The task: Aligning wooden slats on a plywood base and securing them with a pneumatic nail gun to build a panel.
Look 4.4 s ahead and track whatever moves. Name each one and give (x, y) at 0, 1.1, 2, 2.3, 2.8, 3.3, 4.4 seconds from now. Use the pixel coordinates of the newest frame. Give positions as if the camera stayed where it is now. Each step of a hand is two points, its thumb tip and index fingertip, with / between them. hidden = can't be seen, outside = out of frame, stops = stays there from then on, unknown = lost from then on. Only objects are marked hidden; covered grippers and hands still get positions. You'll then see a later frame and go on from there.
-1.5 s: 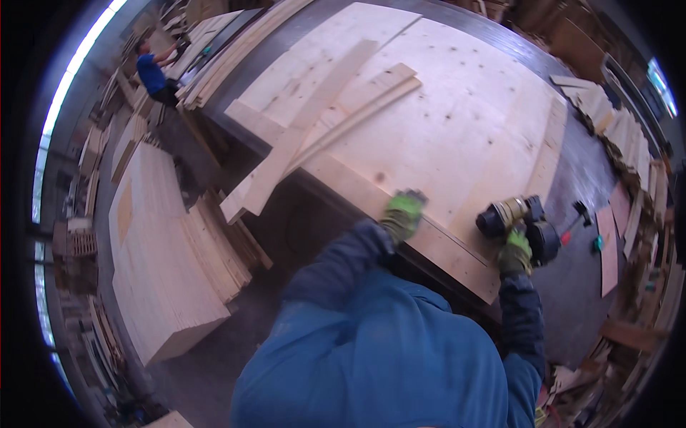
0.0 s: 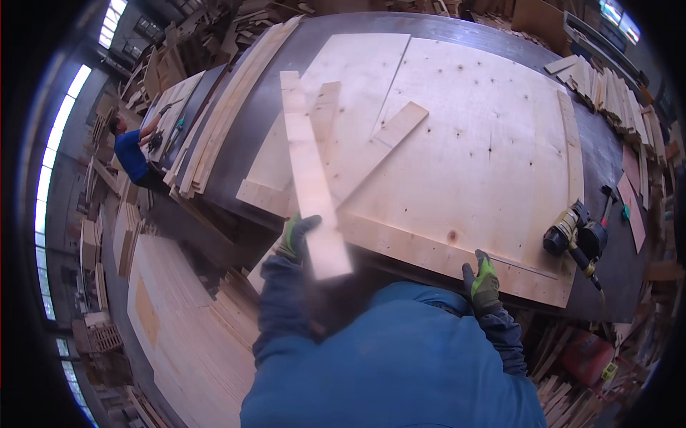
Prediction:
yellow pneumatic nail gun: (573, 233) (573, 233) (573, 233) (573, 233) (573, 233) (566, 212) (578, 259)
wide wooden slat: (307, 166) (494, 164) (480, 176) (479, 174) (475, 168) (476, 168) (486, 146)
thin wooden spacer stick: (514, 264) (528, 245) (529, 253) stops
left hand: (319, 219)/(326, 211) (517, 195)/(506, 162) (505, 197)/(495, 171) (502, 196)/(492, 170) (500, 195)/(487, 169) (494, 192)/(490, 171) (510, 257)/(511, 247)
right hand: (468, 265)/(480, 249) (521, 249)/(527, 240) (520, 251)/(523, 244) (517, 249)/(520, 243) (556, 246)/(569, 236) (571, 224)/(574, 215) (587, 251)/(584, 247)

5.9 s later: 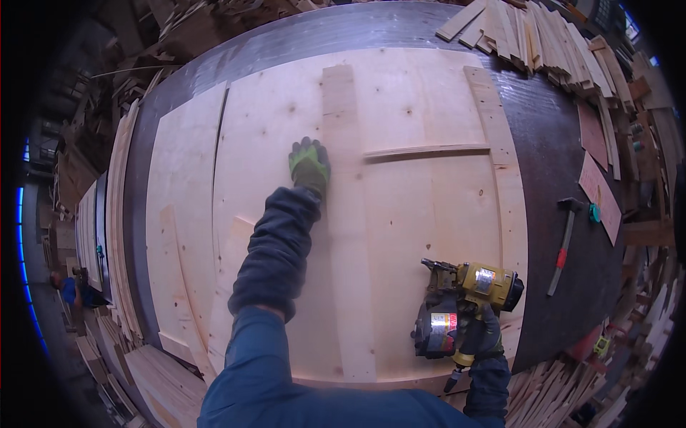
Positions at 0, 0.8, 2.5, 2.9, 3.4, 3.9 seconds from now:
yellow pneumatic nail gun: (466, 305) (346, 71) (347, 385) (348, 396) (371, 407) (464, 340)
left hand: (325, 145)/(317, 137) (326, 157)/(321, 147) (271, 367)/(262, 357) (283, 374)/(270, 360) stops
right hand: (481, 307)/(469, 299) (356, 59)/(363, 66) (356, 390)/(358, 381) (354, 403)/(351, 393) (374, 413)/(378, 401) (488, 339)/(494, 327)

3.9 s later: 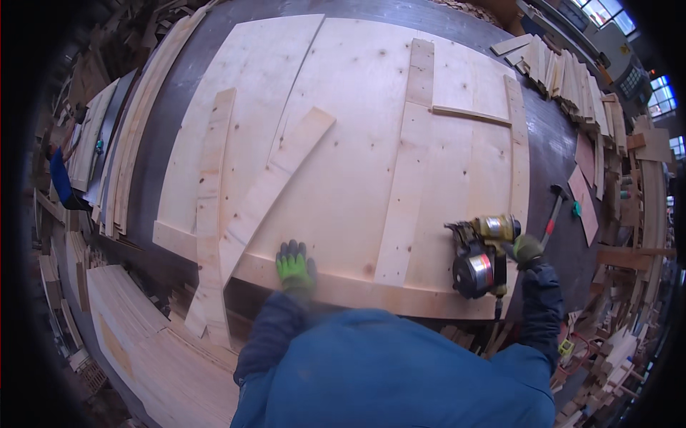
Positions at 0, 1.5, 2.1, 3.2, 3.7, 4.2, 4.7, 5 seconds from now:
yellow pneumatic nail gun: (482, 251) (467, 257) stops
wide wooden slat: (210, 209) (168, 165) (155, 183) (245, 154) (266, 162) (278, 161) stops
thin wooden spacer stick: (473, 114) (281, 255) (295, 266) (303, 268) (302, 270) (300, 269) (299, 269) (306, 270)
left hand: (315, 260)/(306, 243) (169, 209)/(157, 192) (149, 218)/(145, 215) (227, 166)/(233, 148) (268, 197)/(260, 164) (280, 198)/(271, 167) (280, 201)/(271, 170) (285, 201)/(276, 171)
right hand: (504, 247)/(507, 240) (282, 264)/(274, 244) (305, 275)/(305, 257) (313, 275)/(316, 262) (312, 275)/(316, 262) (311, 274)/(315, 261) (310, 274)/(315, 260) (315, 276)/(321, 261)

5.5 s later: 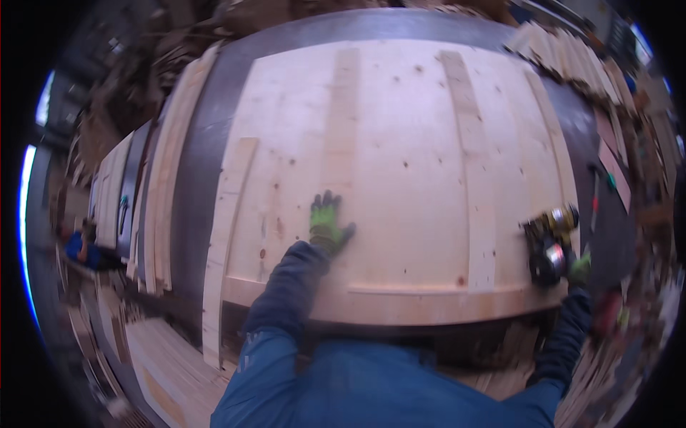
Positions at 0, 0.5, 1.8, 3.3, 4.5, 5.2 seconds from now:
yellow pneumatic nail gun: (550, 244) (552, 241) (361, 321) (446, 217) (438, 229) (438, 229)
wide wooden slat: (339, 171) (337, 169) (336, 191) (339, 141) (339, 147) (343, 128)
thin wooden spacer stick: (409, 291) (409, 291) hidden (398, 108) stops
left hand: (351, 226)/(336, 197) (357, 223)/(340, 195) (358, 232)/(340, 202) (368, 119)/(375, 113) (358, 119)/(334, 100) (333, 85)/(325, 76)
right hand: (550, 254)/(557, 238) (567, 272)/(566, 259) (349, 335)/(362, 318) (462, 216)/(452, 216) (463, 121)/(470, 121) (484, 106)/(494, 110)

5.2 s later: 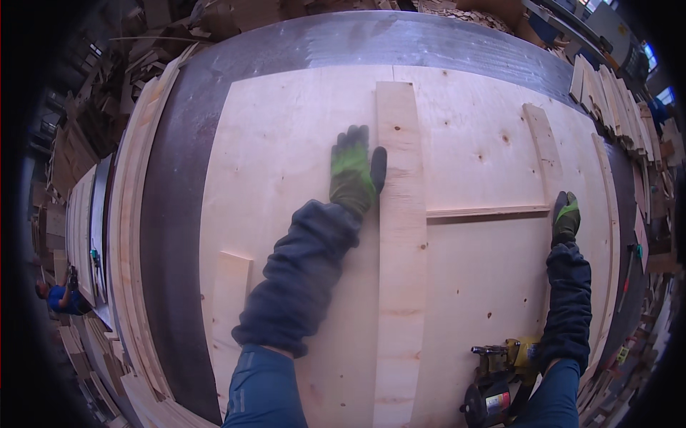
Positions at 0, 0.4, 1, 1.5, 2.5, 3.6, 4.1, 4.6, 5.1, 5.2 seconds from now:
yellow pneumatic nail gun: (502, 377) (502, 377) (502, 377) (502, 377) (484, 96) (430, 117) (444, 186) (464, 330) outside outside
wide wooden slat: (403, 246) (403, 240) (400, 240) (392, 241) (403, 246) (417, 275) stops
wide wooden slat: (226, 326) (226, 326) (226, 326) (226, 326) (226, 326) (226, 326) (226, 326) (226, 326) (232, 380) (234, 383)
left hand: (382, 151)/(365, 127) (394, 156)/(382, 126) (417, 169)/(425, 146) (414, 170)/(421, 153) (420, 171)/(427, 153) (360, 180)/(345, 155) (353, 179)/(341, 156) (281, 372)/(259, 356) outside/(229, 420) outside/(228, 420)
right hand: (566, 191)/(572, 192) (567, 190)/(573, 190) (568, 192)/(572, 191) (585, 262)/(583, 262) (505, 87)/(495, 97) (448, 109)/(446, 111) (473, 201)/(463, 199) (477, 341)/(473, 327) outside outside

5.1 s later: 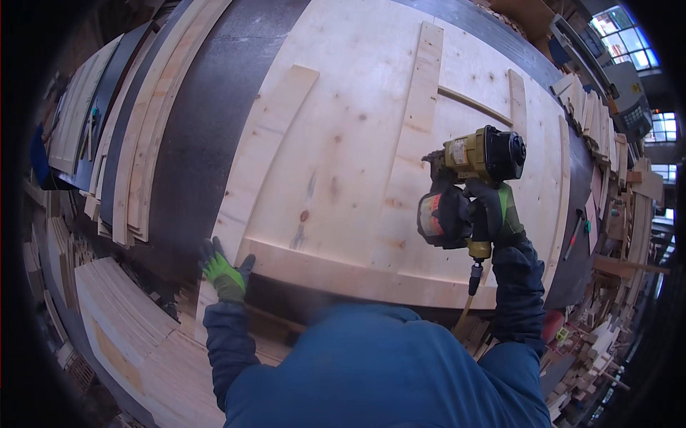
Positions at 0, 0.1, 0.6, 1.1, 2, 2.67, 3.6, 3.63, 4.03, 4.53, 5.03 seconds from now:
yellow pneumatic nail gun: (469, 182) (455, 199) (446, 294) (452, 335) (288, 260) (297, 249) (318, 236) (319, 235) (297, 224) (284, 192) (358, 87)
wide wooden slat: (242, 187) (244, 189) (245, 195) (257, 182) (286, 135) (287, 127) (304, 121) (306, 122) (314, 120) (311, 116) (308, 85)
left hand: (254, 257)/(218, 236) (252, 259)/(215, 239) (239, 301)/(206, 279) (237, 248)/(242, 239) (272, 157)/(252, 119) (277, 146)/(256, 114) (299, 139)/(275, 109) (300, 138)/(276, 108) (311, 137)/(285, 106) (307, 130)/(283, 101) (307, 52)/(280, 33)
right hand: (471, 190)/(465, 186) (460, 210)/(455, 200) (444, 297)/(444, 290) (463, 334)/(454, 331) (289, 276)/(304, 262) (297, 264)/(314, 249) (313, 257)/(327, 244) (313, 257)/(327, 243) (289, 246)/(309, 225) (279, 203)/(290, 189) (382, 88)/(374, 92)

